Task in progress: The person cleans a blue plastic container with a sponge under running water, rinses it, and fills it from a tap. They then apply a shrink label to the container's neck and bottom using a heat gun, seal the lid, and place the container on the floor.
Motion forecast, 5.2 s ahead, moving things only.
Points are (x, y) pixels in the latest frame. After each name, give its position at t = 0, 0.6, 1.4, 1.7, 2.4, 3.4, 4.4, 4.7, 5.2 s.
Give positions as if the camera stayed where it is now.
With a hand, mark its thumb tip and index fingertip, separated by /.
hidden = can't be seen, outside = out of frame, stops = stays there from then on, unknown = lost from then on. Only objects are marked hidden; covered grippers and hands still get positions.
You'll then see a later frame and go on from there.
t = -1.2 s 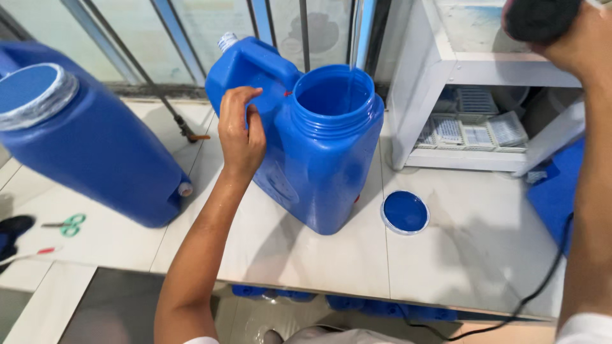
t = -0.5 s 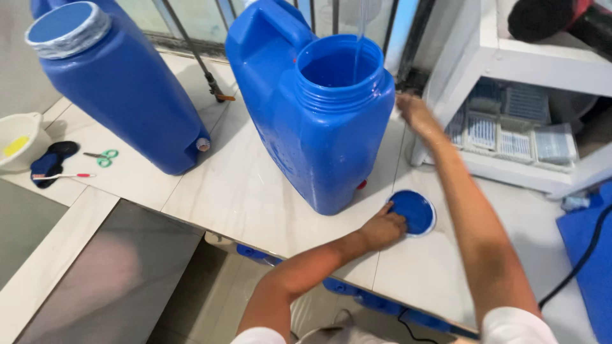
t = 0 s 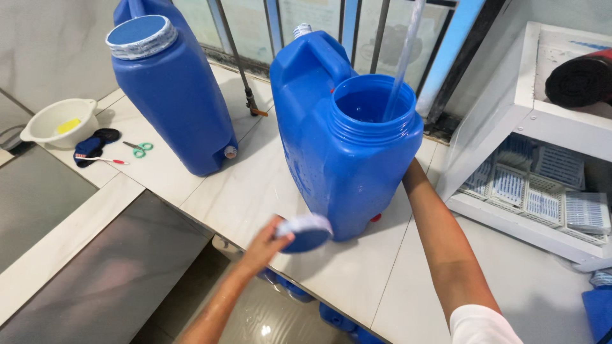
round blue lid with white seal: (303, 234) (296, 177) (383, 90) (368, 103) (364, 99) (373, 100) (377, 100) (374, 102) (373, 103)
left hand: (294, 233)/(294, 222) (284, 171)/(284, 163) (398, 114)/(374, 71) (397, 116)/(378, 85) (329, 74)/(312, 47) (368, 118)/(374, 98) (412, 128)/(397, 90) (392, 138)/(396, 100) (320, 72)/(347, 32)
right hand: (376, 113)/(368, 112) (372, 121)/(368, 117) (414, 67)/(395, 56) (398, 92)/(373, 77) (401, 75)/(402, 73) (408, 60)/(397, 69) (379, 77)/(360, 73) (393, 80)/(373, 72) (422, 162)/(410, 148)

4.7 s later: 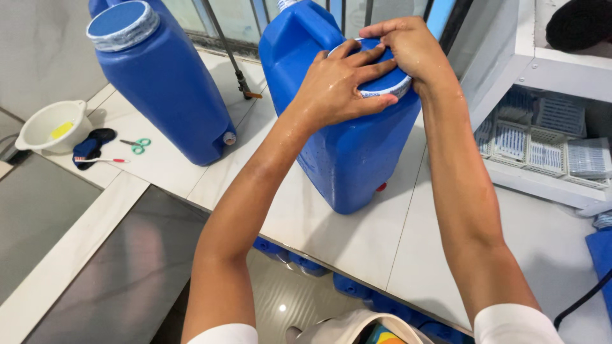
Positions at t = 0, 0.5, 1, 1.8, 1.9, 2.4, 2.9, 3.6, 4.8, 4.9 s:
blue plastic water container: (339, 119) (342, 122) (338, 125) (350, 228) (364, 252) outside outside outside outside hidden
round blue lid with white seal: (371, 69) (369, 69) (357, 79) (326, 181) (339, 216) outside outside outside hidden hidden
left hand: (392, 103)/(394, 64) (312, 43)/outside (324, 48)/(328, 37) (304, 120)/(291, 114) (308, 141)/(296, 134) (367, 329)/(356, 325) outside outside (421, 331)/(426, 324) (376, 304)/(381, 298)
right hand: (388, 44)/(366, 37) (423, 126)/(410, 114) (403, 171)/(382, 166) (417, 290)/(388, 276) (433, 315)/(400, 295) outside outside outside outside/(417, 343) (383, 336)/(377, 323)

